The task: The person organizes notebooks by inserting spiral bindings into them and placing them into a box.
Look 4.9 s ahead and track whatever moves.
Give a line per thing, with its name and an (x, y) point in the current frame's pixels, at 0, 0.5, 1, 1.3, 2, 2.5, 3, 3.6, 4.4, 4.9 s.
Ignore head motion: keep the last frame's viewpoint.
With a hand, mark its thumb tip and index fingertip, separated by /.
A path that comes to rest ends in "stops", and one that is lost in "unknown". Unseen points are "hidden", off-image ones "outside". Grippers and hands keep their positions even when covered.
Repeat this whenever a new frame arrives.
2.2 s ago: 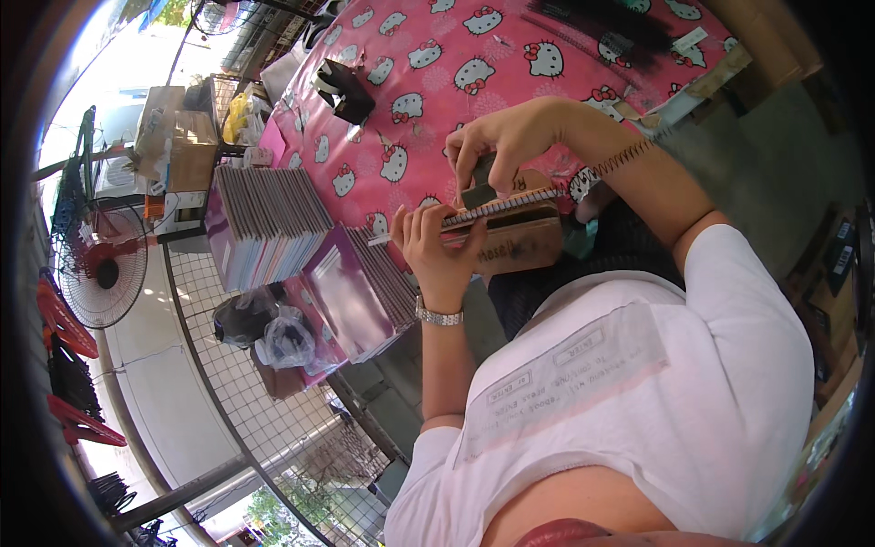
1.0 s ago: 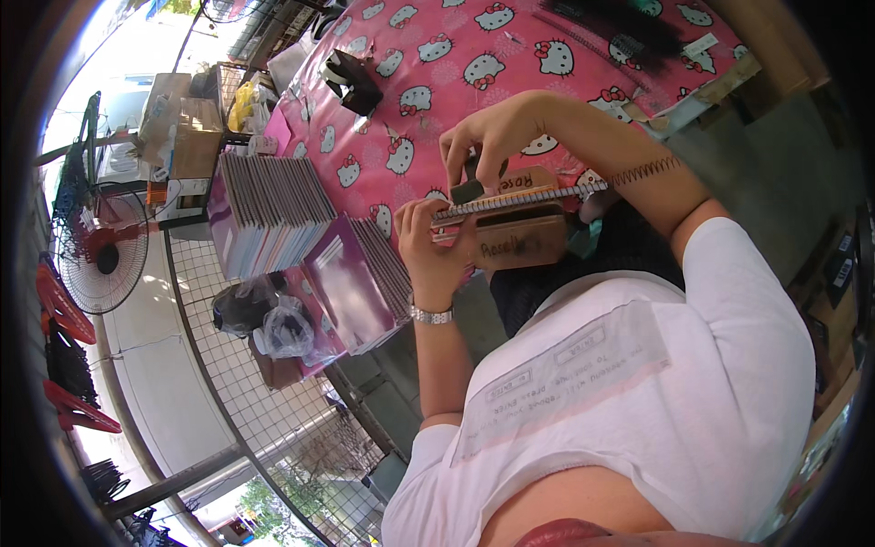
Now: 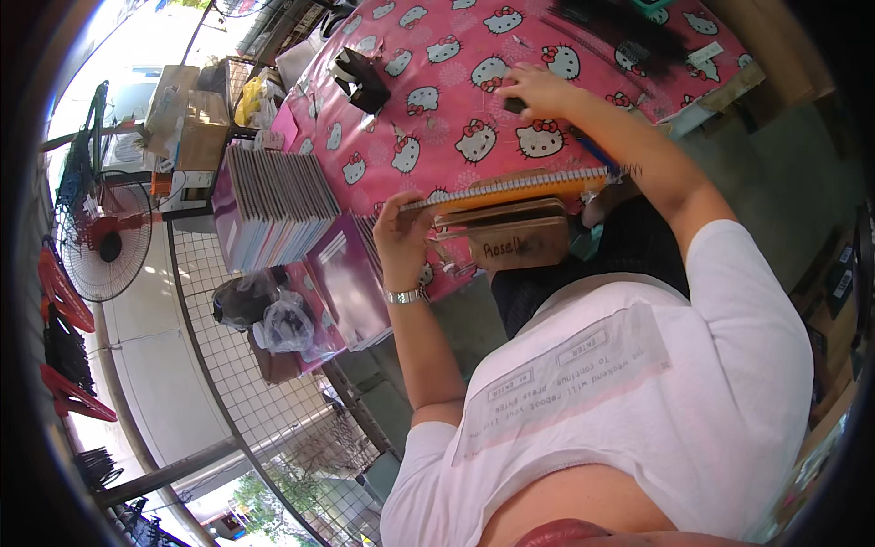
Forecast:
orange notebook: (517, 193) (511, 185) (525, 166) (526, 168) (466, 179) (405, 157) (343, 212) (319, 285) (319, 248) hidden
blue-handled pliers: (591, 145) (668, 90) (449, 230) (452, 231) (427, 272) (399, 251) (413, 291) (368, 236) (381, 275) (456, 147)
purple notebook: (347, 280) (347, 280) (347, 280) (347, 280) (347, 280) (347, 280) (347, 280) (363, 256) (351, 293) (345, 291)
black spiral coil: (522, 182) (500, 162) (490, 147) (489, 147) (434, 158) (383, 151) (316, 209) (292, 315) hidden hidden
left hand: (428, 212)/(416, 199) (423, 202)/(417, 197) (426, 211)/(420, 199) (428, 209)/(422, 200) (379, 226)/(371, 223) (381, 237)/(372, 234) (314, 298)/(311, 299) (315, 347)/(318, 345) (341, 356)/(339, 340) (339, 327)/(336, 329)
right hand: (520, 125)/(492, 99) (640, 97)/(648, 59) (452, 247)/(439, 211) (453, 247)/(444, 211) (407, 285)/(398, 251) (407, 272)/(397, 238) (371, 305)/(364, 295) (341, 230)/(349, 215) (354, 261)/(364, 241) (413, 142)/(425, 127)

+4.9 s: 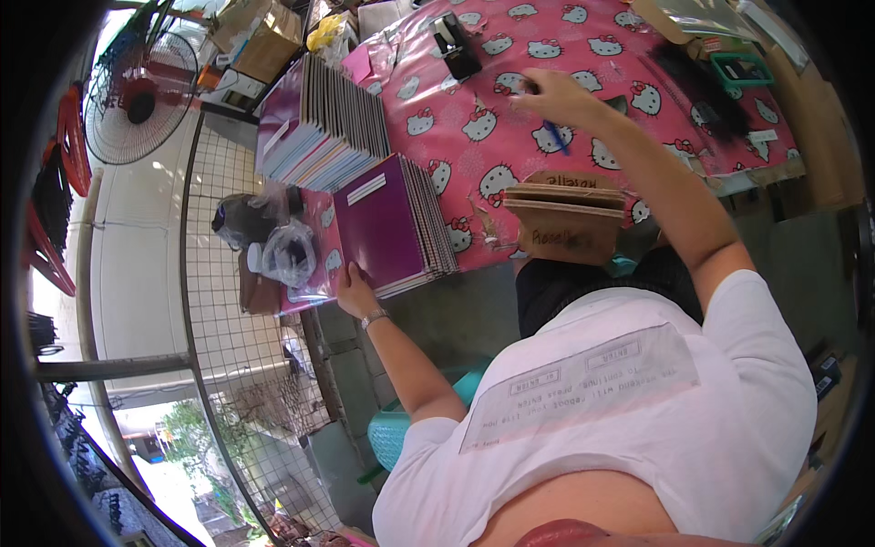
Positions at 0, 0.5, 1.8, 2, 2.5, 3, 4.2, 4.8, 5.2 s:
stack of unbound notebooks: hidden hidden (767, 200) (767, 200) (769, 198) (774, 193) (690, 272) (474, 55) (520, 128)
light blue notebook: hidden hidden hidden hidden hidden hidden (616, 245) (436, 59) (504, 128)
left hand: (351, 262)/(346, 264) (332, 297)/(320, 287) (644, 186)/(634, 161) (654, 189)/(643, 164) (657, 196)/(645, 172) (644, 196)/(633, 173) (541, 197)/(592, 177) (390, 129)/(385, 102) (481, 155)/(483, 156)
right hand: (518, 104)/(529, 98) (626, 166)/(623, 150) (779, 208)/(776, 218) (778, 206)/(776, 216) (774, 211)/(770, 219) (783, 201)/(780, 211) (712, 252)/(714, 237) (567, 52)/(545, 71) (540, 90)/(537, 103)

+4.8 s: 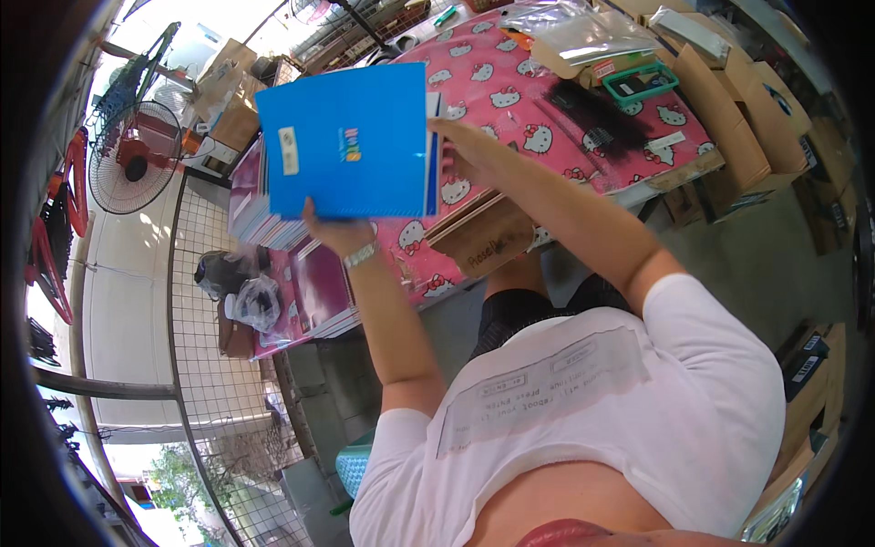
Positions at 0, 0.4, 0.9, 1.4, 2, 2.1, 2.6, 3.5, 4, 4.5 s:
dark green rubber pad: (525, 145) (525, 145) (525, 145) (553, 138) (541, 140) stops
brown slotted notebook holder: (481, 232) (481, 232) (481, 232) (481, 232) (474, 248) (474, 252) (481, 242) (499, 248) stops
stack of unbound notebooks: (350, 142) (426, 187) (457, 170) stops
light blue notebook: (343, 141) (424, 184) (456, 167) (456, 162) (443, 161) (440, 162) (443, 157) (447, 156) (434, 160) (469, 159)
left hand: (310, 198)/(312, 176) (406, 209)/(409, 209) (436, 206)/(440, 219) (463, 208)/(463, 189) (454, 192)/(457, 175) (458, 196)/(458, 178) (456, 192)/(459, 175) (451, 185)/(449, 172) (464, 193)/(457, 169) (428, 152)/(437, 135)
right hand: (431, 119)/(426, 136) (449, 146)/(452, 158) (550, 120)/(554, 117) (556, 129)/(561, 119) (511, 265)/(496, 234) (508, 276)/(493, 243) (504, 256)/(489, 224) (505, 157)/(500, 151) (483, 149)/(490, 133) (499, 163)/(494, 122)

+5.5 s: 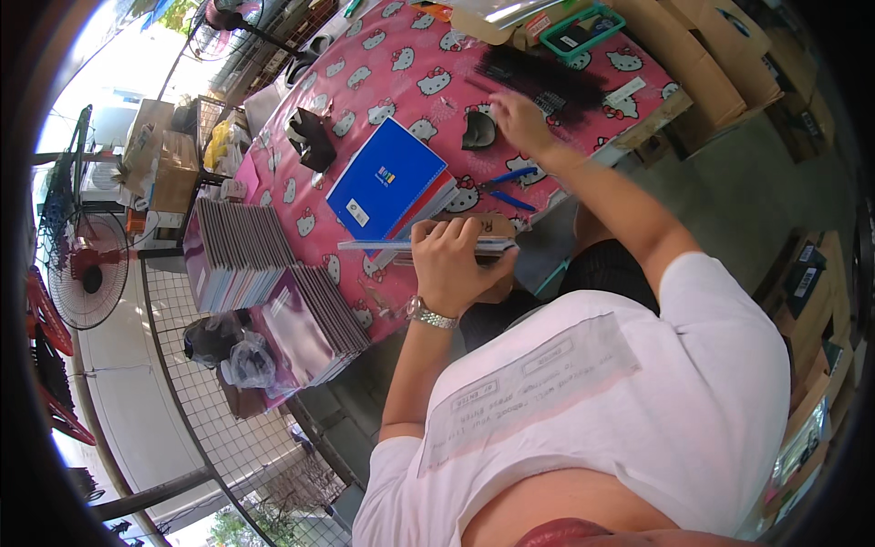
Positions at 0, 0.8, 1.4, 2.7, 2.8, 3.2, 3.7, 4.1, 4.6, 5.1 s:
dark green rubber pad: (477, 130) (477, 130) (477, 130) (478, 171) (490, 220) (504, 239) (496, 243) (494, 243) (471, 228) (457, 237)
black spiral coil: (503, 103) (548, 238) (550, 252) (539, 264) (541, 263) (551, 253) (545, 249) (545, 251) (532, 250) (531, 239)
left hand: (503, 248)/(476, 236) (480, 262)/(480, 243) (481, 255)/(479, 243) (479, 271)/(469, 258) (472, 265)/(459, 256) (489, 265)/(472, 251) (484, 267)/(467, 253) (486, 264)/(468, 247) (471, 259)/(444, 245) (449, 258)/(425, 242)
right hand: (492, 113)/(489, 106) (520, 243)/(504, 233) (514, 246)/(498, 239) (475, 198)/(460, 185) (494, 228)/(466, 225) (523, 264)/(500, 250) (516, 262)/(494, 256) (513, 262)/(488, 253) (489, 254)/(466, 243) (463, 249)/(440, 244)

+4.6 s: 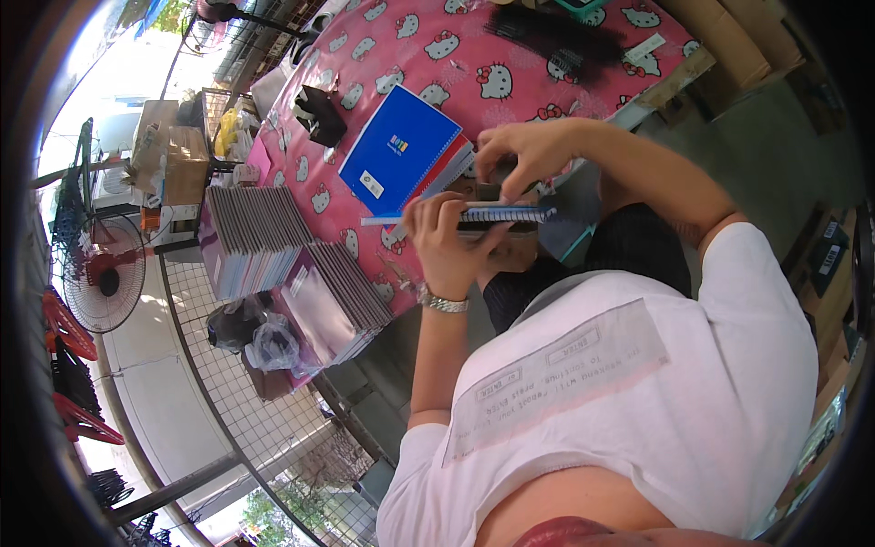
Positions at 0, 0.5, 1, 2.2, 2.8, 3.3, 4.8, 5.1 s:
dark green rubber pad: (492, 187) (477, 198) (435, 194) (402, 191) (451, 102) (494, 84) stops
blue-handled pliers: (536, 139) (536, 139) (536, 139) (536, 139) (536, 139) (519, 146) (354, 228) (504, 146)
light blue notebook: (459, 216) (449, 214) (456, 213) (455, 207) (454, 208) (453, 208) (323, 216) (306, 318)
black spiral coil: (561, 212) (559, 200) (527, 209) (489, 199) (475, 190) (470, 174) (289, 209) (291, 341)
left hand: (494, 223)/(464, 208) (470, 222)/(444, 206) (446, 221)/(415, 207) (406, 218)/(390, 206) (395, 208)/(380, 199) (381, 201)/(376, 193) (310, 280)/(307, 281) (309, 366)/(307, 365)
right hand: (514, 216)/(488, 206) (485, 212)/(460, 207) (459, 205)/(439, 196) (418, 196)/(398, 200) (468, 124)/(459, 101) (553, 129)/(545, 99) (429, 200)/(404, 170) (530, 135)/(521, 118)

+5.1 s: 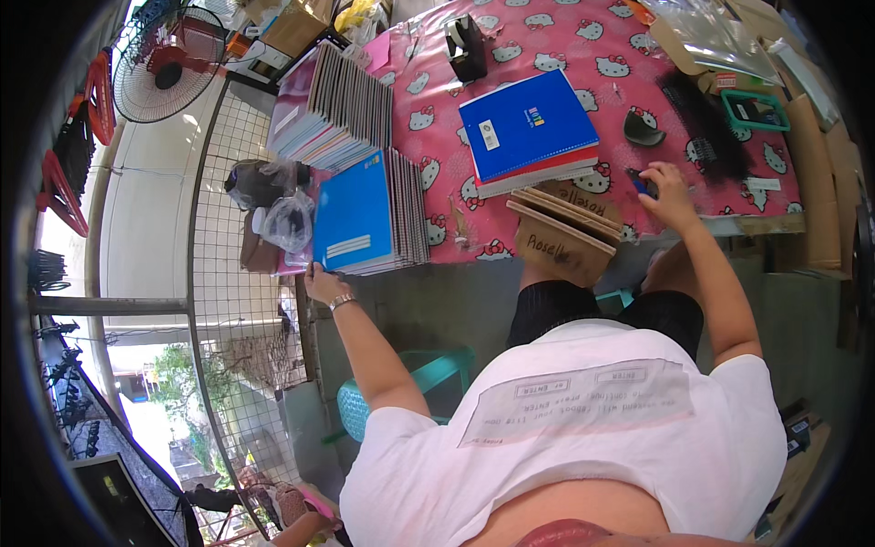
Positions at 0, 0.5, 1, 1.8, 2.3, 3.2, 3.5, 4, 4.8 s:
blue-handled pliers: (638, 183) hidden hidden hidden (683, 188) stops
light blue notebook: (353, 213) (358, 211) (377, 205) stops
dark blue notebook: (528, 123) (529, 122) (533, 109) (545, 104) (651, 203) (643, 197) (650, 203) (644, 216) (655, 208)
black spiral coil: hidden hidden hidden hidden hidden (683, 101) (682, 212) (665, 245) (665, 254)
left hand: (318, 259)/(316, 257) (327, 262)/(322, 261) (532, 154)/(526, 134) (530, 142)/(534, 126) (551, 162)/(563, 147) (625, 217)/(608, 207) (620, 223)/(616, 211) (608, 224)/(612, 215) (617, 235)/(623, 226)
right hand: (644, 188)/(645, 169) (573, 151)/(565, 137) (564, 139)/(565, 138) (559, 139)/(558, 126) (614, 216)/(614, 198) (678, 109)/(674, 96) (667, 210)/(657, 194) (654, 232)/(647, 227) (638, 131)/(647, 120)

